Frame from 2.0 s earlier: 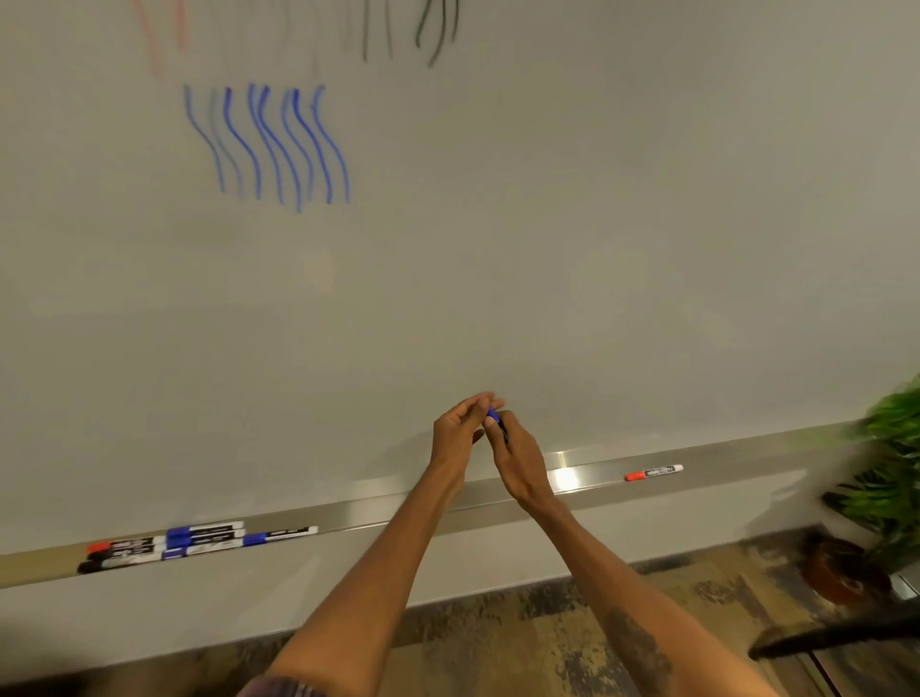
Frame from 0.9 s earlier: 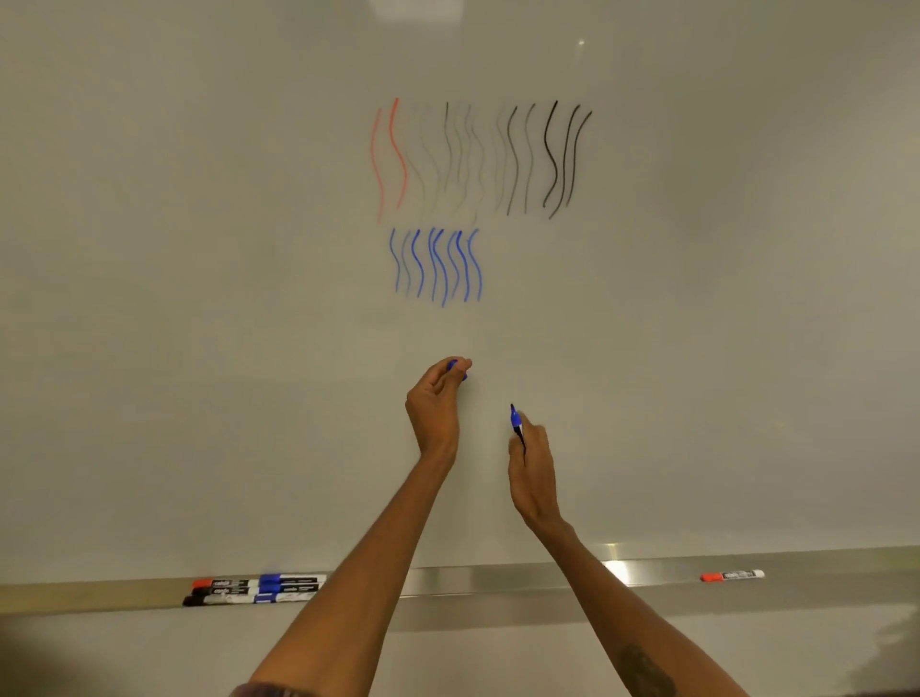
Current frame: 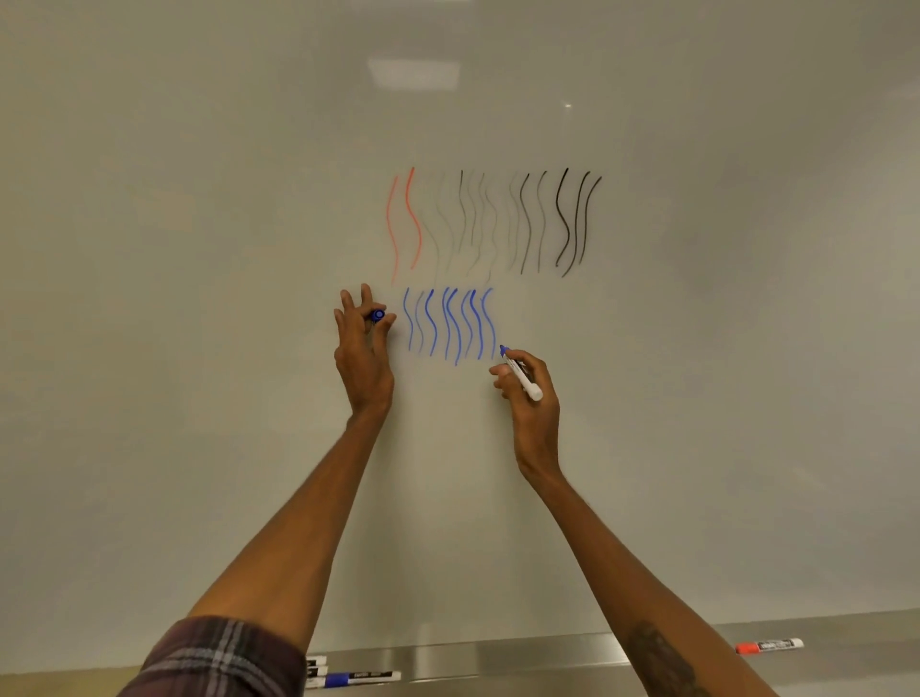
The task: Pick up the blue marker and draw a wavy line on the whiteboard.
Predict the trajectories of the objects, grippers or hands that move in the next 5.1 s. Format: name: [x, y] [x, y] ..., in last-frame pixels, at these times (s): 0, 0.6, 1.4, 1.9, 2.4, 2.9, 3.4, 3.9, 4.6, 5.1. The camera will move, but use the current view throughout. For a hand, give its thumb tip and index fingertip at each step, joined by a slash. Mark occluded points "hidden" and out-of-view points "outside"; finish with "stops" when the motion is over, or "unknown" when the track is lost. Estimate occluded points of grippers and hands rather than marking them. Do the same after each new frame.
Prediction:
blue marker: [522, 375] [521, 357] [510, 344] [530, 332] [525, 404] [467, 449] [453, 473] [433, 485] [346, 582] outside
blue marker cap: [375, 315] [380, 322] [378, 324] [378, 325] [376, 325] [377, 400] [403, 453] [404, 475] [317, 567] outside
left hand: [387, 317]/[378, 304] [386, 319]/[377, 300] [384, 321]/[373, 303] [384, 323]/[367, 299] [382, 324]/[369, 299] [383, 399]/[375, 384] [395, 448]/[397, 437] [389, 468]/[396, 458] [299, 558]/[308, 547] outside
right hand: [504, 369]/[506, 356] [510, 349]/[508, 333] [508, 345]/[512, 329] [524, 330]/[527, 312] [518, 400]/[512, 390] [474, 447]/[459, 441] [460, 471]/[447, 465] [438, 489]/[430, 480] [347, 592]/[340, 585] outside

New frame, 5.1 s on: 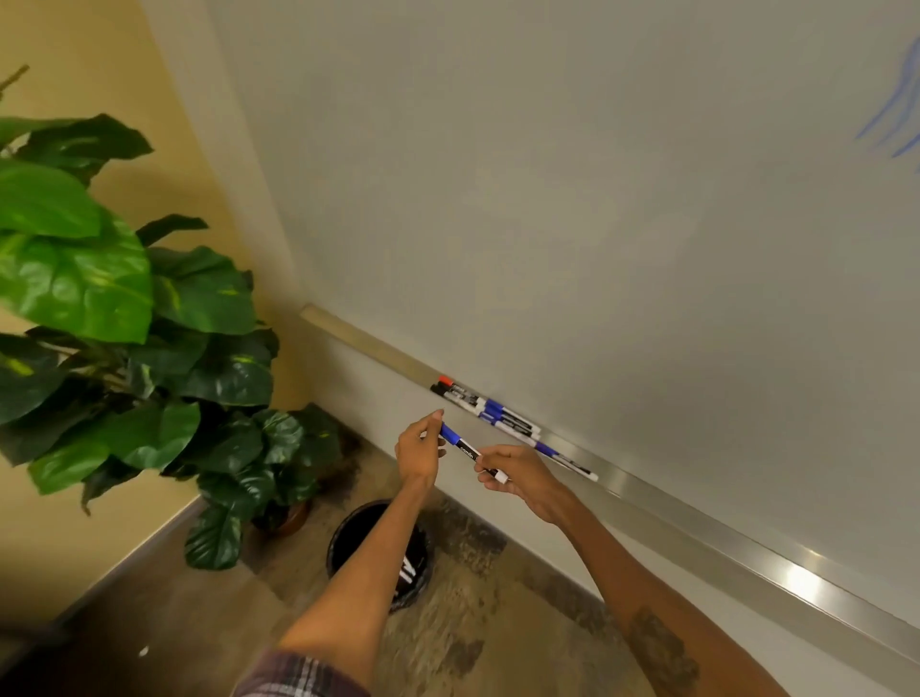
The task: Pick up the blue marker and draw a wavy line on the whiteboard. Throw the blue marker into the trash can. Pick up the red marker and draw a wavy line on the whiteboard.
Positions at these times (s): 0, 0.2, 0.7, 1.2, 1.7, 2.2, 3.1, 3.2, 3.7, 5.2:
blue marker: [473, 454] [444, 493] [392, 509] hidden hidden hidden hidden hidden hidden hidden
blue marker cap: [450, 435] [422, 479] [378, 506] hidden hidden hidden hidden hidden hidden hidden
left hand: [438, 415]/[445, 415] [395, 448]/[400, 444] [338, 504]/[349, 504] [382, 483]/[392, 483] [562, 474]/[565, 475] [808, 545]/[812, 549] outside outside outside outside
right hand: [482, 465]/[475, 463] [451, 507]/[446, 506] [390, 504]/[395, 510] [432, 494]/[429, 497] [605, 491]/[599, 491] [887, 591]/[870, 586] outside outside outside outside

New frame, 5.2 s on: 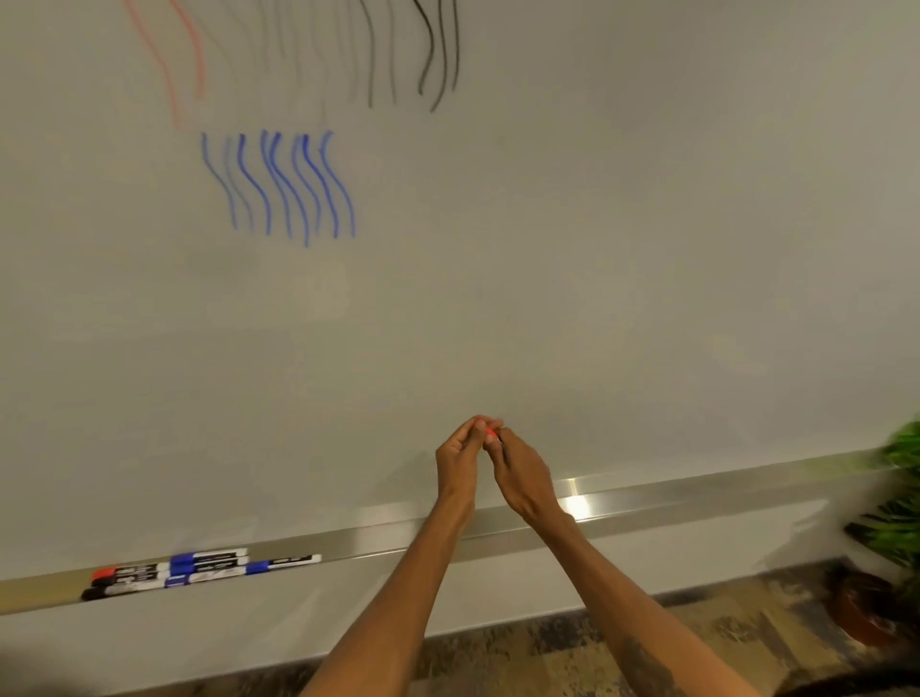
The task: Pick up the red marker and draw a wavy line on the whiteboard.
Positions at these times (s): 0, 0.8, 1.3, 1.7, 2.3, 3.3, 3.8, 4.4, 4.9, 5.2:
red marker: [494, 437] [420, 341] [390, 255] [417, 248] [410, 226] [425, 282] [441, 258] [392, 309] [355, 348] [347, 355]
red marker cap: [490, 433] [330, 302] [178, 194] [179, 191] [196, 207] [198, 208] [198, 208] [155, 226] [230, 336] [237, 355]
left hand: [484, 424]/[497, 424] [338, 308]/[338, 300] [174, 198]/[192, 187] [179, 195]/[172, 171] [189, 201]/[191, 187] [188, 203]/[189, 188] [191, 204]/[184, 186] [146, 224]/[148, 202] [211, 339]/[221, 327] [222, 350]/[235, 340]
right hand: [489, 434]/[481, 437] [391, 354]/[408, 317] [353, 260]/[349, 223] [367, 229]/[348, 211] [345, 209]/[347, 181] [365, 263]/[365, 239] [377, 247]/[376, 221] [335, 309]/[321, 297] [290, 360]/[285, 350] [285, 372]/[282, 359]

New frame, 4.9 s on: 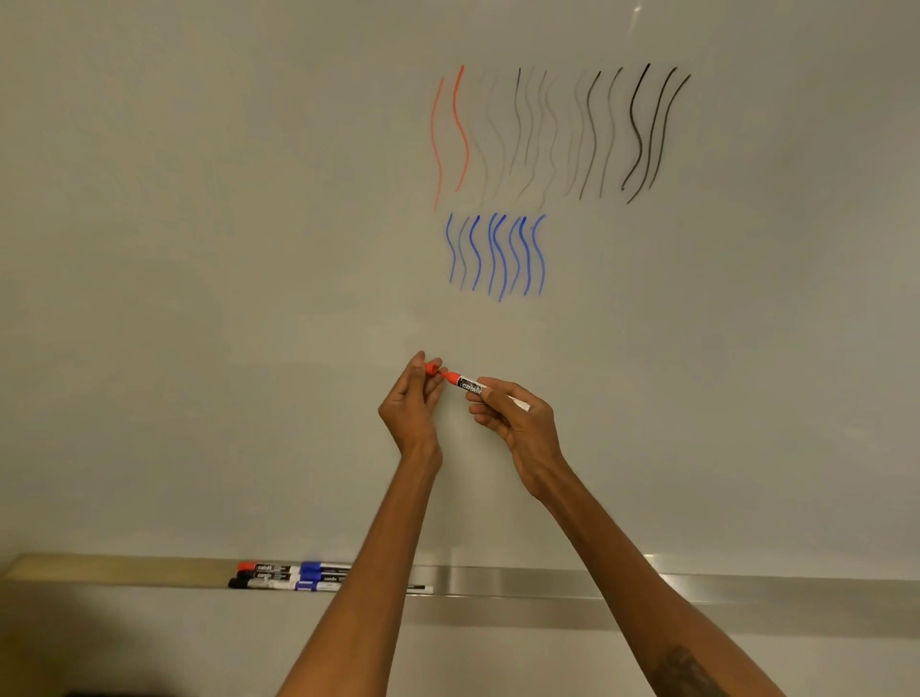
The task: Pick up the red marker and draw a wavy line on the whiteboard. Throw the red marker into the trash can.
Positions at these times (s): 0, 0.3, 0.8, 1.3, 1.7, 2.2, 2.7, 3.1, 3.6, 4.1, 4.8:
red marker: [486, 392] [475, 398] [454, 424] [382, 487] [319, 597] outside outside outside outside outside hidden
red marker cap: [433, 368] [441, 384] [425, 411] [344, 486] [250, 611] outside outside hidden hidden hidden hidden
left hand: [420, 369]/[423, 360] [428, 378]/[433, 372] [411, 404]/[416, 398] [331, 481]/[339, 471] [236, 610]/[251, 597] outside outside outside [313, 684]/[319, 677] [545, 641]/[526, 619] outside
right hand: [488, 393]/[480, 384] [480, 402]/[474, 392] [454, 428]/[443, 419] [374, 496]/[363, 492] [287, 619]/[281, 615] outside outside outside [352, 670]/[346, 667] [574, 634]/[564, 608] outside

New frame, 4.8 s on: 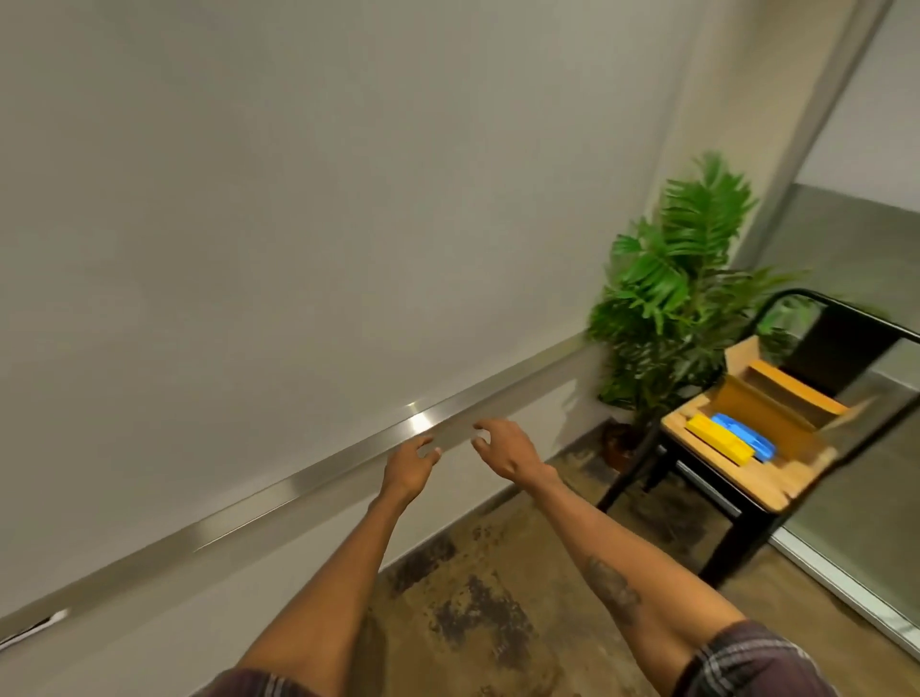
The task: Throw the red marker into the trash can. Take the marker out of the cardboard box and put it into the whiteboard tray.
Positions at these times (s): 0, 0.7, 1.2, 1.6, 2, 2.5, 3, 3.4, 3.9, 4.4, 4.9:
left hand: [444, 449]/[437, 436] [618, 425]/[616, 417] [678, 365]/[679, 364] [704, 356]/[707, 355] [745, 358]/[746, 357] [762, 377]/[762, 363] [762, 392]/[765, 370] [758, 397]/[767, 367] stops
right hand: [481, 437]/[482, 424] [665, 424]/[666, 418] [732, 376]/[726, 377] [751, 373]/[751, 372] [791, 378]/[785, 379] [783, 396]/[791, 391] [787, 399]/[792, 388] [818, 390]/[828, 375] [817, 398]/[830, 380] [792, 408]/[791, 410] [774, 411]/[778, 418]

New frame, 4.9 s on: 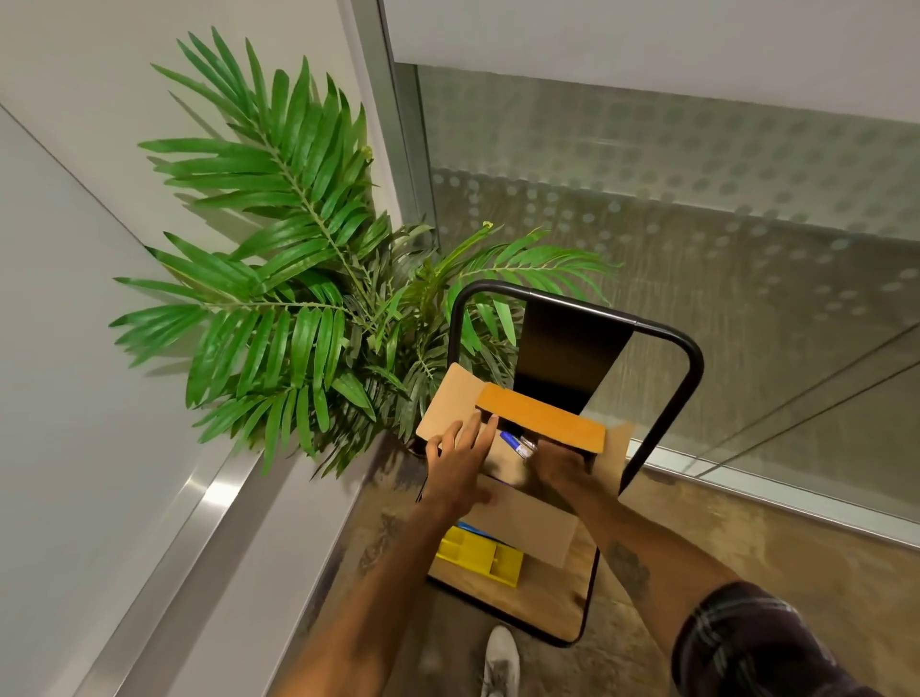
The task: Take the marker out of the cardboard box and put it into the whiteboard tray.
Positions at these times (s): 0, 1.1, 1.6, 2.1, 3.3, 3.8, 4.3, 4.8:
bunch of blue and black markers: [525, 447] [505, 475] [510, 471] [512, 462] [356, 601] [254, 696] outside outside
open cardboard box: [523, 463] [525, 463] [526, 463] [521, 465] [523, 487] [523, 487] [523, 487] hidden
left hand: [490, 499]/[490, 415] [492, 503]/[482, 418] [492, 497]/[478, 418] [485, 496]/[453, 426] [309, 606]/[331, 597] outside outside outside
right hand: [527, 451]/[535, 448] [510, 482]/[511, 480] [516, 481]/[514, 474] [517, 474]/[512, 469] [314, 650]/[321, 624] outside outside outside

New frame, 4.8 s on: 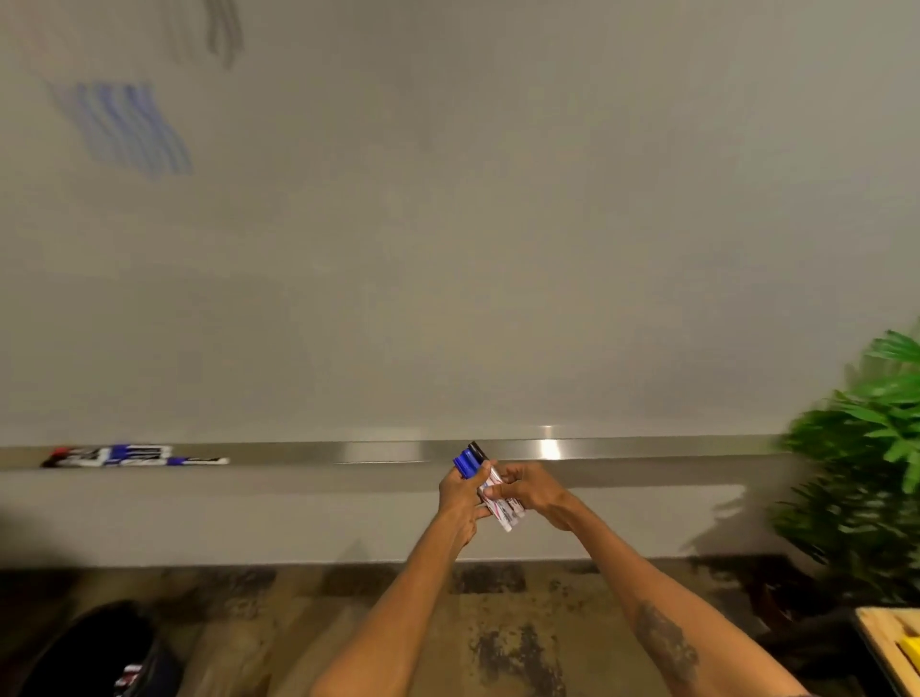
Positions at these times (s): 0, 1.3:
bunch of blue and black markers: [490, 487] [178, 460]
left hand: [490, 470]/[488, 469] [171, 444]/[174, 449]
right hand: [486, 490]/[488, 490] [195, 455]/[196, 455]

